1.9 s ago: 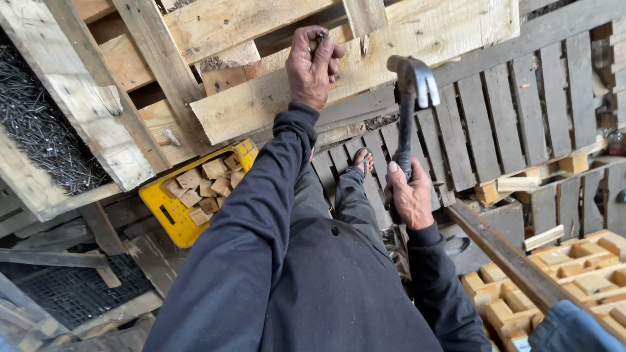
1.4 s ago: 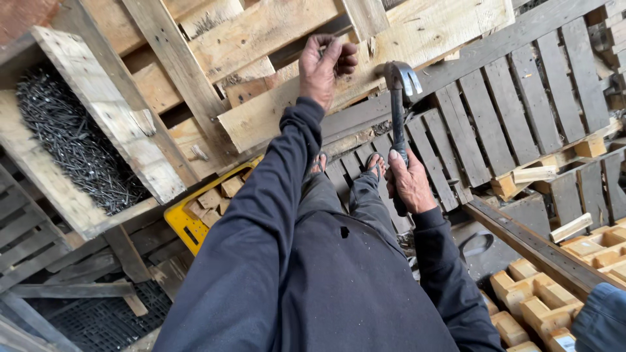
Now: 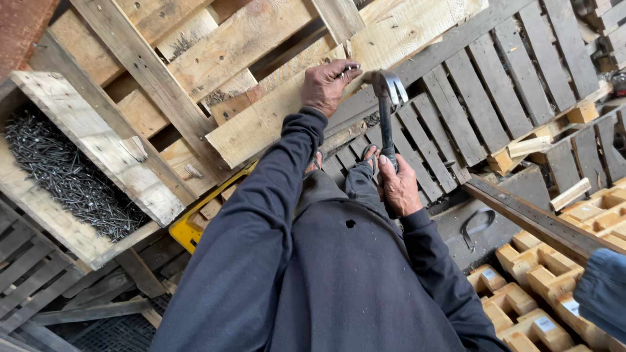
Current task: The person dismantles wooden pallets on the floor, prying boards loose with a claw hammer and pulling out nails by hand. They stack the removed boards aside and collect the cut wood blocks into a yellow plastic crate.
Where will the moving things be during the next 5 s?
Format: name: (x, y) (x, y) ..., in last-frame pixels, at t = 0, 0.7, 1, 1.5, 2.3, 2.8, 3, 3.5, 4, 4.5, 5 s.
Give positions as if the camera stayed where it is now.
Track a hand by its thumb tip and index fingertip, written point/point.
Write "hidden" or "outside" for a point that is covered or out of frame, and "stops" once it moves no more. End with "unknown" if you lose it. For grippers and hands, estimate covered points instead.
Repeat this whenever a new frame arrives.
claw hammer with dark grip: (386, 132) (414, 122) (415, 103) (443, 87) (529, 126) (417, 104) (407, 92) (401, 94) (397, 105) (387, 101) (404, 77)
small bunch of nails: (349, 68) (337, 61) (318, 49) (316, 42) (314, 40) (317, 35) (310, 39) (294, 48) (325, 52) (329, 57) hidden
left hand: (359, 74)/(357, 64) (348, 59)/(348, 53) (323, 45)/(324, 43) (319, 39)/(317, 38) (316, 38)/(318, 38) (320, 37)/(314, 19) (320, 36)/(308, 12) (308, 37)/(312, 42) (332, 59)/(328, 52) (335, 61)/(332, 51) (290, 56)/(274, 28)
right hand: (382, 158)/(380, 166) (402, 166)/(399, 169) (410, 136)/(407, 148) (437, 127)/(430, 144) (443, 129)/(431, 118) (403, 123)/(409, 131) (407, 128)/(407, 135) (406, 130)/(403, 140) (399, 137)/(398, 147) (387, 137)/(388, 144) (401, 118)/(403, 125)

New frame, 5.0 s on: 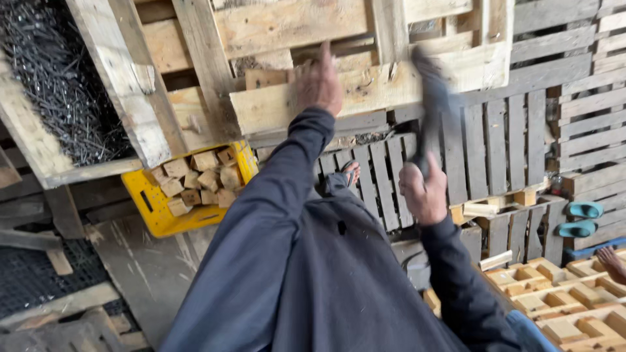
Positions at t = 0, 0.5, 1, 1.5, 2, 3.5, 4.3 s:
claw hammer with dark grip: (427, 132) (459, 151) (449, 150) (450, 150) (388, 142) (458, 34) (467, 48)
left hand: (328, 67)/(325, 37) (328, 65)/(327, 56) (330, 59)/(328, 52) (330, 62)/(326, 43) (332, 75)/(327, 41) (320, 68)/(321, 49) (318, 76)/(323, 52)
right hand: (413, 164)/(410, 170) (438, 171)/(424, 164) (433, 165)/(418, 163) (438, 161)/(423, 159) (390, 163)/(384, 175) (465, 51)/(453, 48) (414, 168)/(409, 167)

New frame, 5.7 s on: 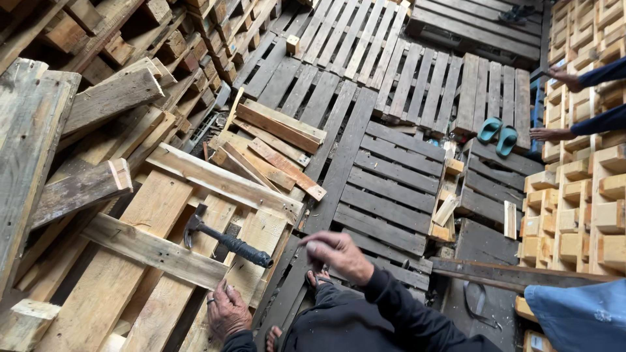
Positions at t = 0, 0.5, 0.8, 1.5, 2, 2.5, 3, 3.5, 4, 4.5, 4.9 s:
left hand: (230, 286)/(222, 279) (235, 287)/(227, 279) (236, 287)/(230, 279) (214, 308)/(211, 292) (216, 341)/(189, 340) (222, 333)/(197, 329) (242, 277)/(229, 267) (239, 280)/(227, 271) (239, 278)/(227, 270) (215, 286)/(202, 281) (251, 304)/(262, 296)
right hand: (315, 247)/(303, 246) (529, 205)/(492, 190) (550, 226)/(502, 208) (357, 246)/(343, 257) (328, 280)/(330, 278) (316, 288)/(318, 291) (448, 134)/(427, 102) (466, 165)/(478, 139) (351, 293)/(357, 290) (340, 286)/(340, 282) (339, 271)/(339, 267)

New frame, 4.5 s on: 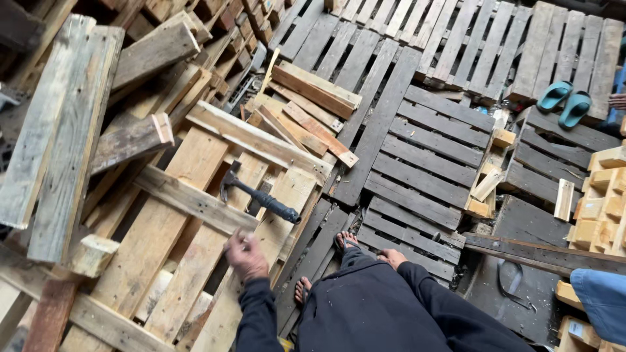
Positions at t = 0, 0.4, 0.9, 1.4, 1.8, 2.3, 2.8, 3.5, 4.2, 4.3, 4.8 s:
left hand: (248, 239)/(237, 234) (281, 259)/(291, 253) (256, 286)/(242, 280) (243, 346)/(204, 324) outside/(193, 335) outside/(179, 330) (251, 324)/(225, 311) (242, 315)/(217, 304) (249, 317)/(201, 304) (264, 303)/(218, 293) (352, 300)/(360, 289)
right hand: (368, 251)/(369, 248) (368, 237)/(369, 233) (318, 257)/(314, 252) (349, 261)/(350, 259) (345, 290)/(348, 286) (322, 274)/(321, 272) (391, 265)/(389, 270) (381, 284)/(382, 277) (418, 235)/(407, 229) (458, 207)/(440, 193) (609, 187)/(557, 166)

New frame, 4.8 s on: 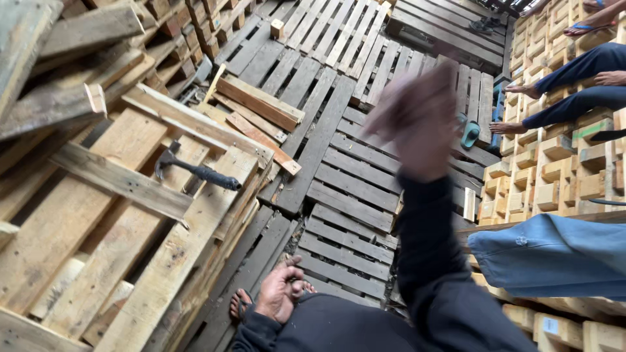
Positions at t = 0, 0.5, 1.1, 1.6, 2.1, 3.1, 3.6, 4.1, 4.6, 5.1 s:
long pale wooden plank: (178, 249) (178, 249) (163, 234) (155, 251) (156, 251) (154, 256) (147, 263) (156, 254) (153, 260) (134, 280)
short flat brown wood piece: (104, 318) (104, 318) (83, 316) hidden hidden hidden hidden hidden hidden hidden
left hand: (290, 267)/(298, 258) (150, 338)/outside (143, 343)/(72, 341) (142, 341)/(75, 341) (131, 351)/(70, 342) (112, 348)/outside outside (121, 351)/(77, 348) (141, 351)/(86, 337) (132, 350)/outside
right hand: (441, 95)/(415, 86) (246, 293)/(238, 288) (149, 311)/(123, 279) (151, 319)/(126, 306) (156, 320)/(145, 311) (147, 278)/(142, 295) (145, 280)/(138, 308) (159, 287)/(149, 315) (145, 279)/(136, 294) (153, 322)/(131, 298)

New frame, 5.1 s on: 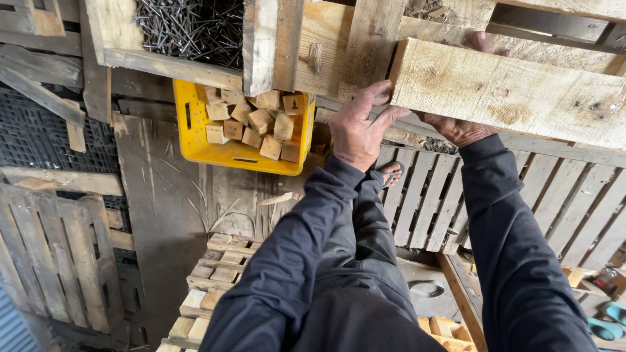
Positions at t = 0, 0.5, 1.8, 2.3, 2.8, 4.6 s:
claw hammer with dark grip: hidden hidden outside (521, 199) (533, 194) (529, 163)
long pale wooden plank: (548, 98) (561, 108) (602, 102) stops
small bunch of nails: hidden hidden hidden (426, 46) (443, 60) hidden
left hand: (401, 110)/(387, 78) (389, 117)/(412, 62) (423, 122)/(430, 116) (435, 47)/(431, 45) (449, 63)/(446, 58) (380, 13)/(374, 5)
right hand: (411, 100)/(432, 50) (402, 113)/(426, 57) outside (456, 222)/(465, 219) (482, 222)/(470, 214) (515, 177)/(506, 176)

